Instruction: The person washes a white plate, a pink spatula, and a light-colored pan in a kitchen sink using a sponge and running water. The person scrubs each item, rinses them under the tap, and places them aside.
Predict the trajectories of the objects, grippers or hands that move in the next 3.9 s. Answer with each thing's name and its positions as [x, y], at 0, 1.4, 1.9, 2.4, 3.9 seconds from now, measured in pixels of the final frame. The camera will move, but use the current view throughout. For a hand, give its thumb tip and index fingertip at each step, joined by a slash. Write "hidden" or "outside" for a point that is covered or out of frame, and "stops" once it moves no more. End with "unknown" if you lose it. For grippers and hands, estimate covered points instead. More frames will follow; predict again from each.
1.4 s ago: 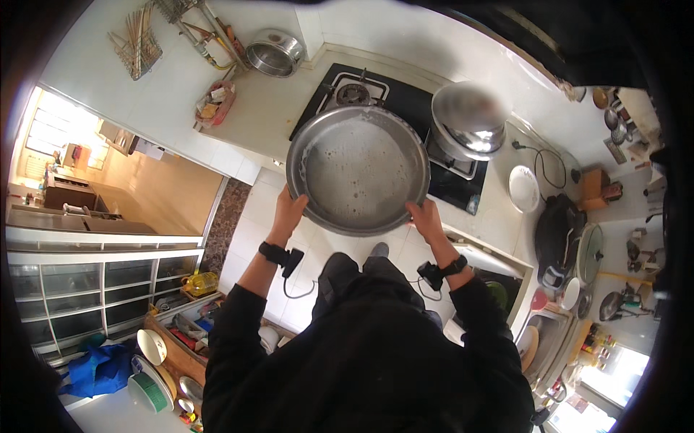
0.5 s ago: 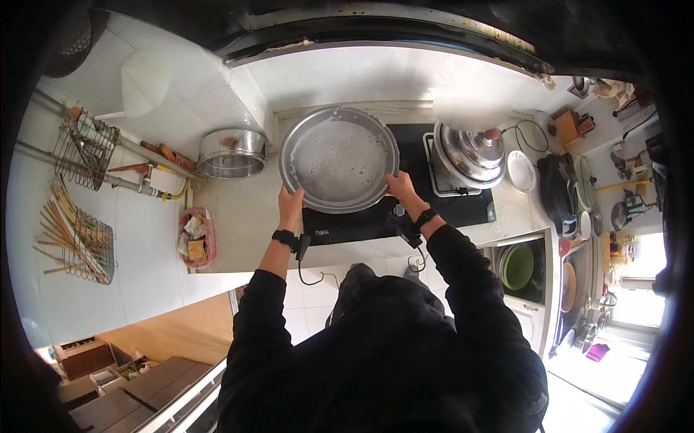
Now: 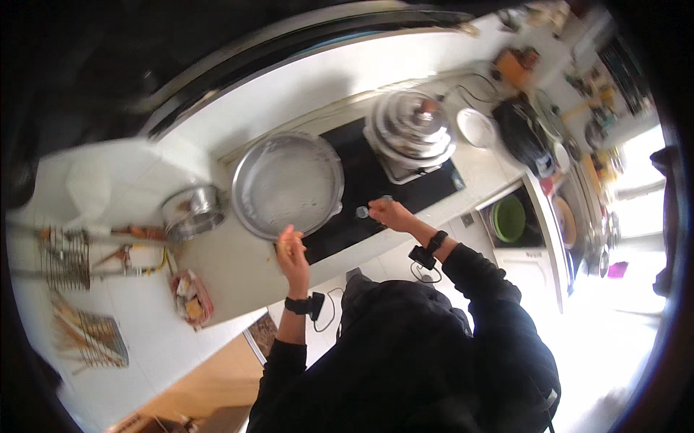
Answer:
gray dishcloth: hidden [565, 289] [568, 284] [550, 220] [553, 211]
left hand: [297, 238]/[290, 227] [562, 234]/[561, 231] [562, 223]/[559, 220] [545, 217]/[545, 210] [538, 212]/[537, 207]
right hand: [371, 213]/[372, 206] [562, 289]/[569, 294] [565, 284]/[568, 283] [548, 226]/[555, 221] [551, 207]/[553, 207]

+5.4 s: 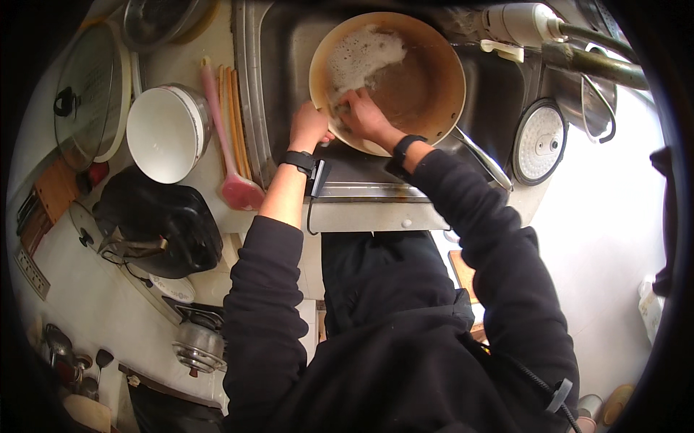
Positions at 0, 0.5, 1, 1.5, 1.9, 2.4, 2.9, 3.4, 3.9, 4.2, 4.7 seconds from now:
cream and tan pan with metal handle: [387, 83] [386, 89] [385, 90] [384, 91] [386, 95] [385, 91] [375, 84] [371, 85] [369, 86] stops
gray dishcloth: [345, 108] [373, 140] [428, 93] [388, 136] [356, 130] [409, 66] [372, 34] [317, 72] [420, 76] [392, 47] [387, 38]
left hand: [322, 109]/[325, 114] [322, 109]/[326, 117] [321, 112]/[323, 116] [322, 115]/[325, 117] [325, 117]/[322, 117] [326, 120]/[319, 117] [317, 122]/[308, 118] [315, 125]/[303, 122] [315, 117]/[305, 117] [314, 120]/[306, 120] [318, 123]/[306, 120]
right hand: [344, 114]/[343, 105] [369, 148]/[370, 144] [432, 109]/[425, 99] [399, 139]/[399, 138] [368, 139]/[359, 130] [401, 56]/[416, 57] [368, 32]/[378, 27] [319, 80]/[312, 69] [417, 82]/[414, 75] [401, 45]/[400, 41] [397, 39]/[388, 30]

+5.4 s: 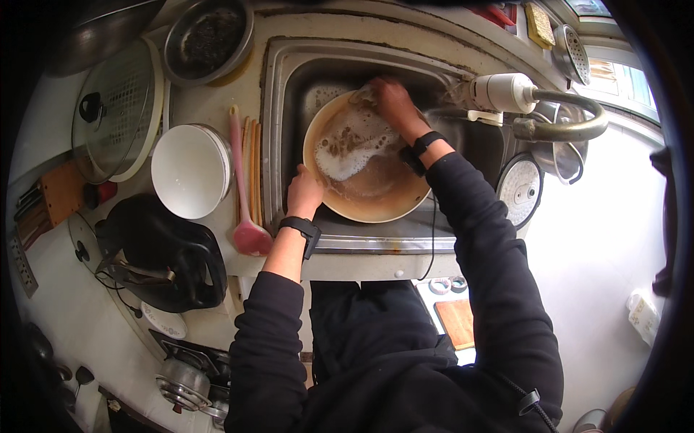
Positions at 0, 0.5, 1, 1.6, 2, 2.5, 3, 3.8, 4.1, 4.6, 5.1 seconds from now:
gray dishcloth: [368, 99] [360, 130] [402, 206] [361, 203] [352, 148] [390, 124] [336, 192] [339, 125] [384, 142] [377, 128] [333, 130]
right hand: [380, 95]/[379, 88] [374, 139]/[364, 129] [395, 212]/[393, 203] [376, 213]/[367, 212] [361, 171]/[347, 147] [389, 147]/[378, 131] [342, 206]/[331, 192] [344, 143]/[335, 135] [386, 169]/[371, 160] [374, 150]/[365, 141] [341, 145]/[332, 137]

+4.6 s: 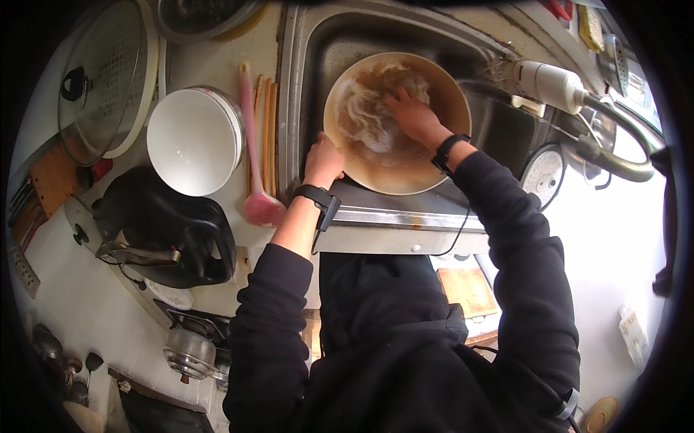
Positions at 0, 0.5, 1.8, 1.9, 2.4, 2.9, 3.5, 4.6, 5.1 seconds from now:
cream and tan pan with metal handle: [397, 123] [396, 123] [394, 124] [393, 124] [397, 124] [405, 127] [408, 125] [407, 126] [412, 126]
gray dishcloth: [401, 91] [353, 90] [459, 101] [459, 109] [343, 74] [439, 71] [355, 155] [367, 161] [426, 147]
left hand: [334, 149]/[328, 145] [334, 151]/[327, 147] [329, 147]/[324, 144] [331, 146]/[325, 143] [334, 147]/[326, 142] [345, 145]/[341, 142] [343, 135]/[344, 137] [340, 136]/[334, 127] [369, 156]/[366, 136]
right hand: [397, 115]/[387, 104] [361, 106]/[351, 97] [454, 115]/[464, 102] [451, 119]/[467, 107] [344, 93]/[339, 81] [444, 90]/[441, 73] [353, 161]/[351, 133] [387, 176]/[379, 166] [476, 194]/[476, 180]

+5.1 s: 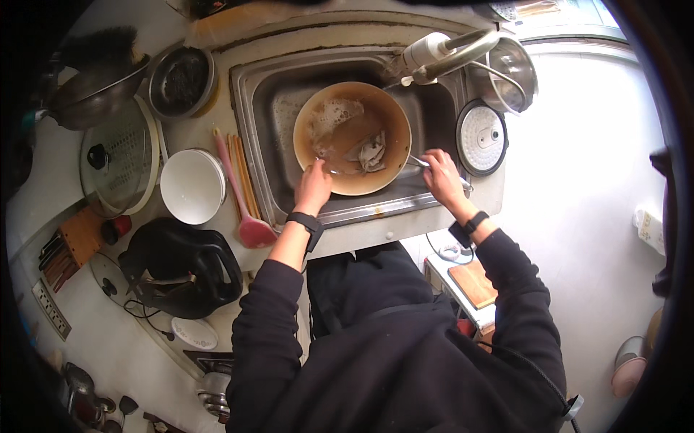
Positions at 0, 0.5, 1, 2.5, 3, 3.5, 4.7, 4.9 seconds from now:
cream and tan pan with metal handle: [352, 139] [351, 138] [351, 138] [351, 138] [348, 135] [341, 136] [329, 141] [322, 147]
gray dishcloth: [371, 152] [363, 168] [367, 162] [181, 85] stops
left hand: [327, 174]/[322, 160] [356, 176]/[362, 164] [368, 172]/[367, 152] [316, 216]/[309, 205] [335, 219]/[332, 209] [343, 230]/[339, 221] [348, 237]/[348, 234] [341, 248]/[337, 247]
right hand: [425, 172]/[420, 160] [418, 183]/[414, 169] [363, 138]/[351, 145] [271, 107]/[274, 80] [434, 173]/[433, 164] [416, 195]/[420, 204] [380, 253]/[371, 237] [403, 193]/[398, 188]

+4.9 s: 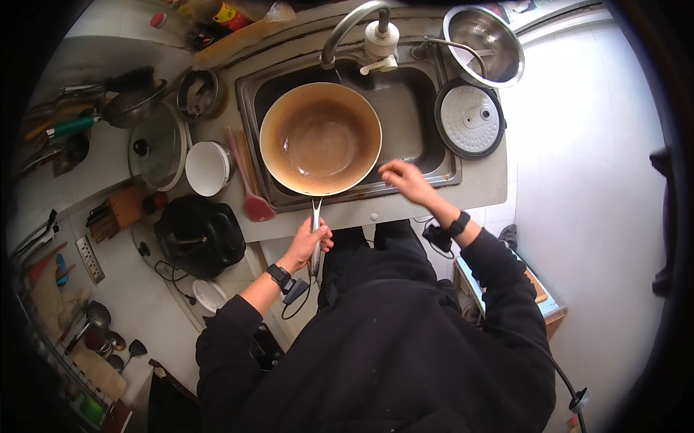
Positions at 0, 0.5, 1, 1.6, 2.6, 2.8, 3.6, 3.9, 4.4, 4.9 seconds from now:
cream and tan pan with metal handle: [320, 139] [318, 136] [328, 137] [338, 125] [326, 122] [317, 114] [319, 131] [316, 133] [307, 134] [339, 132]
left hand: [325, 225]/[324, 224] [323, 221]/[319, 226] [324, 228]/[321, 231] [343, 216]/[339, 222] [339, 211]/[340, 219] [334, 203]/[332, 212] [323, 213]/[323, 222] [329, 218]/[332, 214] [308, 225]/[311, 207] [284, 211]/[284, 190]
right hand: [382, 174]/[379, 171] [361, 69]/[357, 68] [380, 93]/[387, 94] [386, 115]/[391, 106] [375, 105]/[376, 90] [375, 104]/[375, 81] [371, 160]/[363, 156] [364, 171]/[367, 169] [361, 161]/[353, 149] [389, 118]/[374, 119]

